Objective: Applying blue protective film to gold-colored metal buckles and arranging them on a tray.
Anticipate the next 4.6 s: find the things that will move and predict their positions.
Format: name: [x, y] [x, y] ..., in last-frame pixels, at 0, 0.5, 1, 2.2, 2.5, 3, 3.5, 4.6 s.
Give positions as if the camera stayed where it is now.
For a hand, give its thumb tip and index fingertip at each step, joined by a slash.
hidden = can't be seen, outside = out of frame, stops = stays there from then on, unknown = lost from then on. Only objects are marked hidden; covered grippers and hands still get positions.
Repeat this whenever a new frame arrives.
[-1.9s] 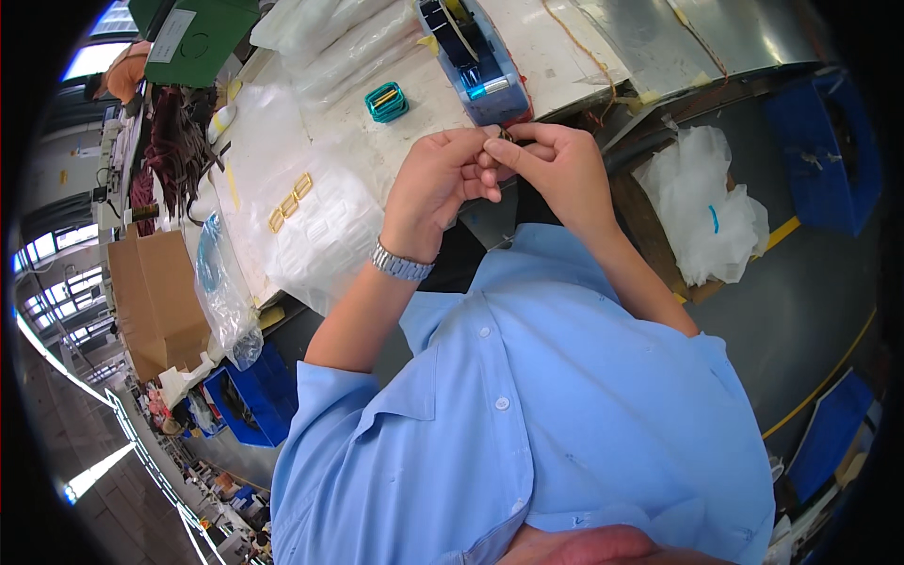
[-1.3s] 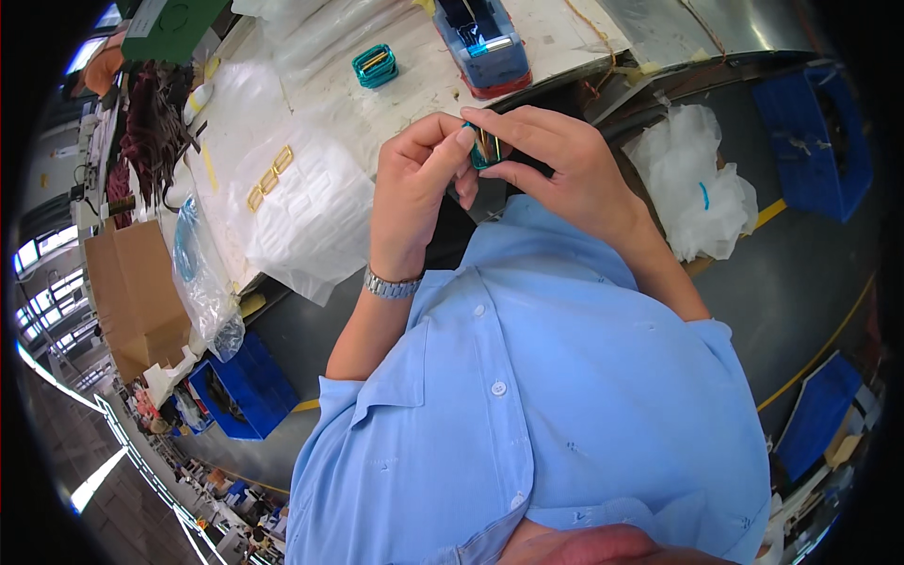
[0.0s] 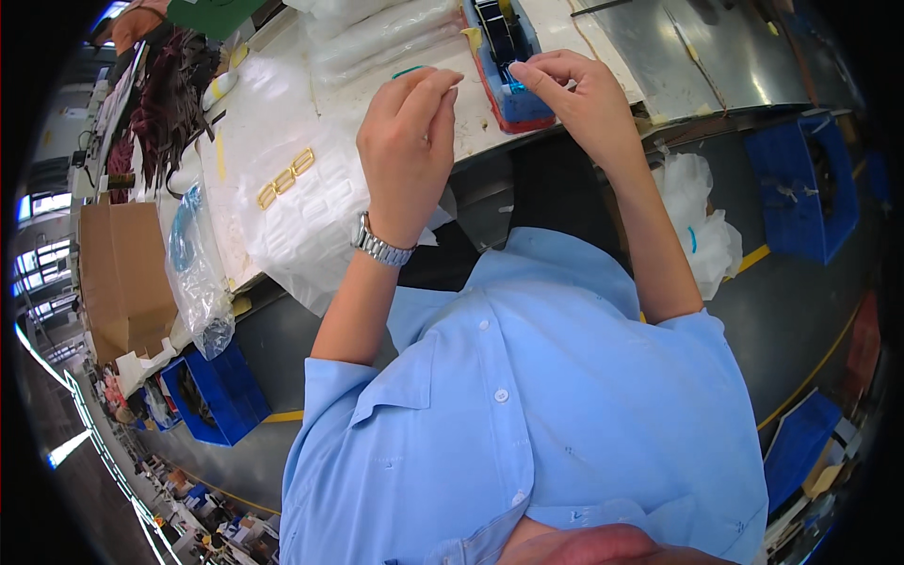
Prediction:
gold metal buckle: [284, 179] [284, 179] hidden [519, 205] [531, 201] stops
blue protective film strip: [514, 82] [539, 144] [548, 175] [528, 167] [532, 172] [531, 165] stops
left hand: [454, 97]/[458, 75] [500, 24]/outside [351, 52]/[345, 46] [498, 203]/[510, 200] [512, 196]/[516, 203] [524, 200]/[529, 204] [518, 198]/[527, 192] [530, 192]/[543, 193]
right hand: [517, 73]/[526, 79] [555, 207]/[562, 212] [556, 213]/[553, 220] [546, 217]/[541, 219] [544, 221]/[539, 217] [545, 225]/[544, 223] [551, 217]/[541, 218] [563, 213]/[537, 213]

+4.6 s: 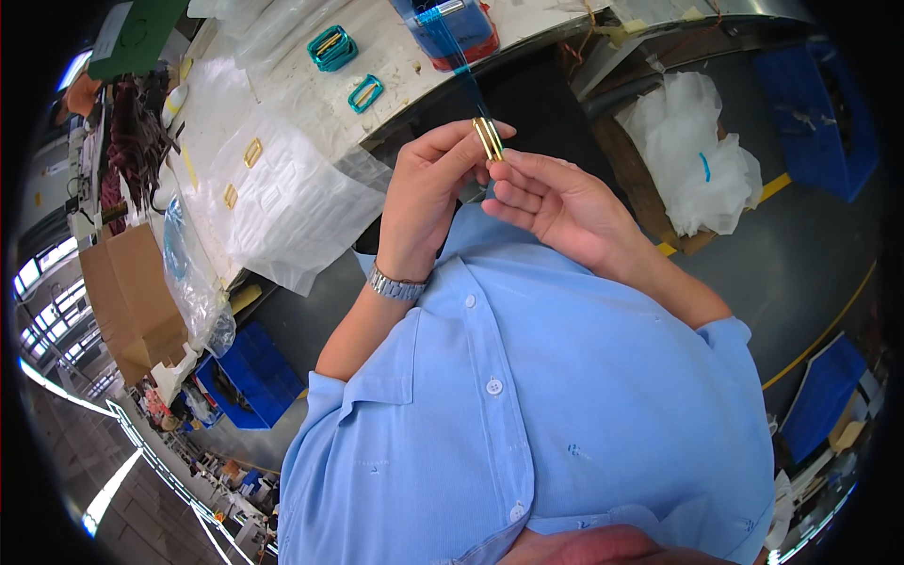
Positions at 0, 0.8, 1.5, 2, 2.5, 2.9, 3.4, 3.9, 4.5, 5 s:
gold metal buckle: [489, 140] [477, 110] [471, 101] [461, 81] [454, 75] [445, 55] [450, 44] [456, 133] [364, 95] [364, 93]
blue protective film strip: [476, 93] [460, 63] [456, 59] [449, 49] [442, 43] [435, 27] hidden hidden hidden [426, 10]
left hand: [482, 132]/[502, 130] [467, 114]/[485, 121] [465, 131]/[462, 116] [457, 83]/[465, 91] [440, 59]/[441, 89] [428, 43]/[431, 77] [449, 79]/[437, 43] [448, 154]/[434, 115] [365, 111]/[347, 91] [362, 49]/[352, 36]
right hand: [525, 151]/[494, 154] [480, 135]/[483, 85] [475, 118]/[468, 89] [478, 108]/[464, 92] [456, 102]/[441, 48] [445, 81]/[436, 50] [446, 61]/[438, 62] [479, 152]/[462, 109] [478, 59]/[476, 5] [432, 14]/outside

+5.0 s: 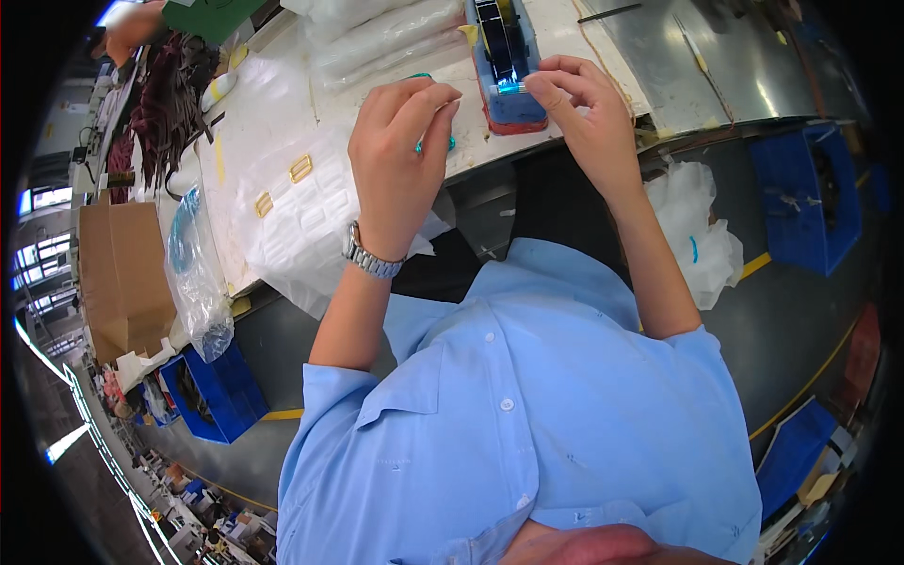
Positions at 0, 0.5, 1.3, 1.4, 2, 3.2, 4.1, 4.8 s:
gold metal buckle: [301, 168] [301, 168] [301, 168] [301, 168] [302, 162] [527, 216] stops
blue protective film strip: [510, 86] [526, 139] [529, 185] [531, 187] [541, 191] [532, 186] [529, 175] [528, 171]
left hand: [451, 106]/[447, 91] [488, 4]/[466, 11] [505, 157]/[492, 157] [501, 157]/[487, 157] [297, 176]/[295, 170] [518, 230]/[520, 222] [525, 227]/[528, 219] [511, 207]/[522, 202]
right hand: [519, 94]/[530, 80] [537, 201]/[540, 205] [535, 234]/[530, 240] [541, 232]/[535, 239] [547, 233]/[543, 237] [543, 240]/[533, 230] [557, 222]/[529, 227] [556, 224]/[534, 230]

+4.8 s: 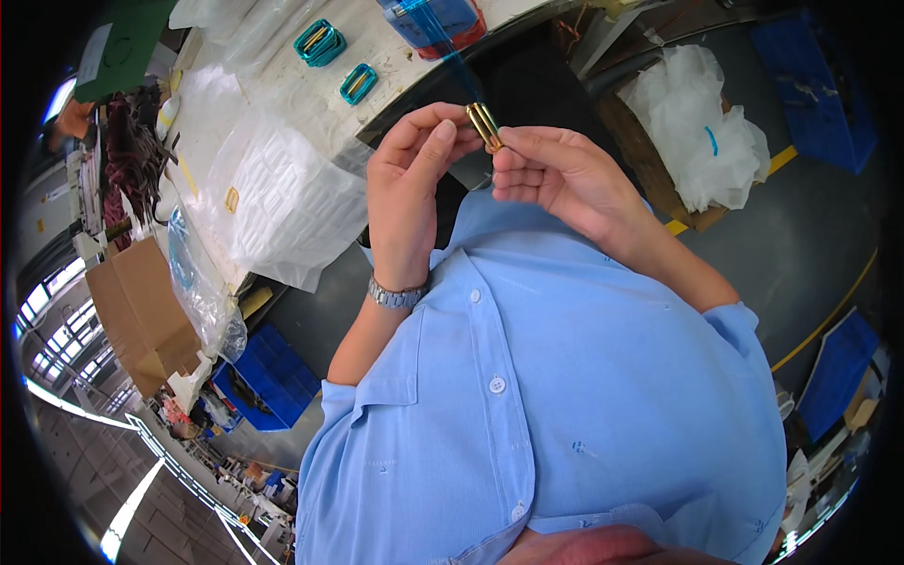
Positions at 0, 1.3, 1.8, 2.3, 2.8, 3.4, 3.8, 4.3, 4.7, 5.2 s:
gold metal buckle: [484, 127] [472, 83] [454, 71] [443, 61] [441, 47] [431, 34] [426, 36] [426, 25] [472, 85] [437, 123]
blue protective film strip: [463, 76] [452, 43] [440, 37] [429, 27] [426, 18] hidden hidden hidden hidden hidden
left hand: [453, 122]/[469, 113] [471, 117]/[477, 115] [455, 93]/[457, 79] [433, 48]/[442, 63] [425, 42]/[433, 63] [442, 72]/[434, 57] [447, 67]/[436, 56] [436, 53]/[435, 43] [456, 104]/[463, 90] [416, 135]/[433, 127]
right hand: [516, 129]/[491, 141] [475, 102]/[463, 75] [468, 89]/[457, 81] [466, 93]/[458, 72] [443, 77]/[431, 35] [430, 54]/[432, 37] [436, 42]/[430, 37] [433, 40]/[423, 39] [472, 90]/[457, 80] [453, 101]/[444, 104]

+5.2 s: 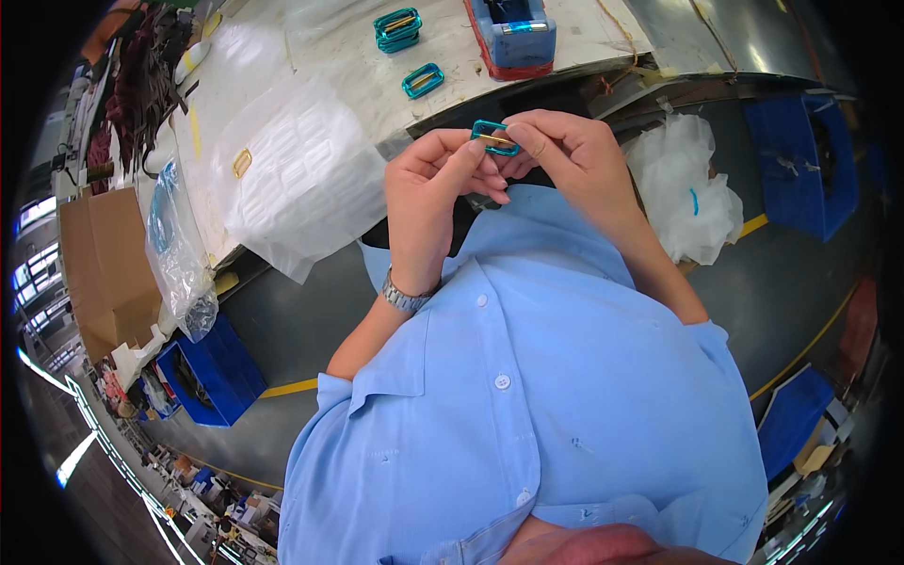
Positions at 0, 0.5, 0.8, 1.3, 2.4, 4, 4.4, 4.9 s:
gold metal buckle: [496, 138] [455, 103] [424, 79] [432, 74] stops
gold metal buckle: [242, 164] [242, 164] [242, 164] [242, 164] [249, 156] [510, 105] stops
blue protective film strip: hidden hidden hidden [493, 17] [536, 69] [510, 66] stops
left hand: [473, 144]/[485, 141] [455, 131]/[446, 101] [422, 93]/[412, 71] outside [245, 131]/[241, 130] [498, 96]/[499, 95] [501, 98]/[501, 97] [505, 93]/[505, 94]
right hand: [519, 122]/[501, 124] [514, 106]/[503, 116] [541, 65]/[549, 20] [498, 26]/[502, 11] [547, 107]/[536, 112] [526, 127]/[519, 115] [527, 131]/[524, 107] [529, 127]/[525, 110]

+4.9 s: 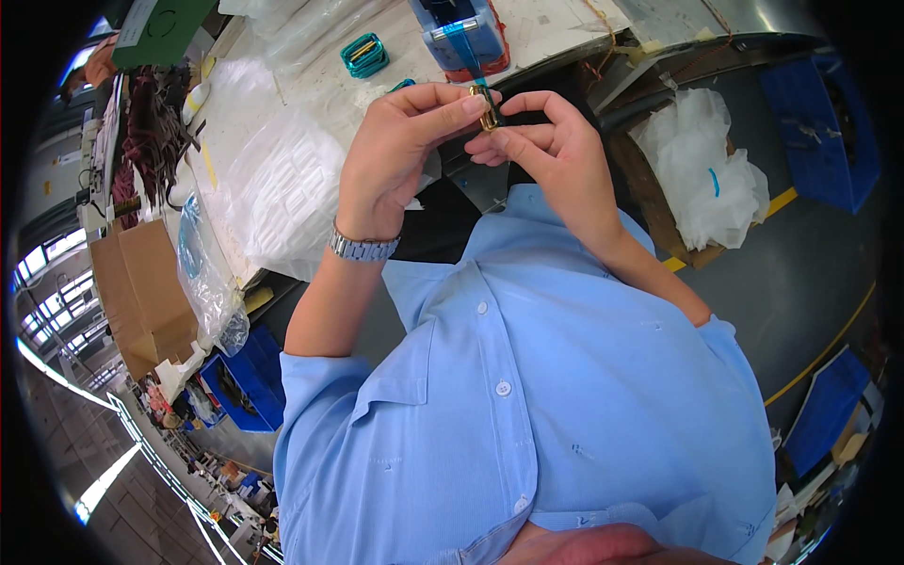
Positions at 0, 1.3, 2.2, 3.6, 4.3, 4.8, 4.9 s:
gold metal buckle: [484, 109] [487, 103] [471, 74] [468, 79] [466, 66] [463, 56] [466, 58]
blue protective film strip: [475, 68] [476, 64] [465, 50] [461, 49] [457, 43] hidden hidden
left hand: [472, 100]/[477, 100] [479, 103]/[504, 104] [465, 84]/[477, 91] [469, 74]/[472, 92] [453, 55]/[441, 95] [459, 70]/[442, 75] [449, 66]/[438, 72]
right hand: [503, 131]/[500, 113] [526, 123]/[499, 124] [466, 101]/[467, 74] [486, 116]/[467, 106] [461, 97]/[453, 69] [454, 91]/[453, 62] [451, 93]/[450, 62]

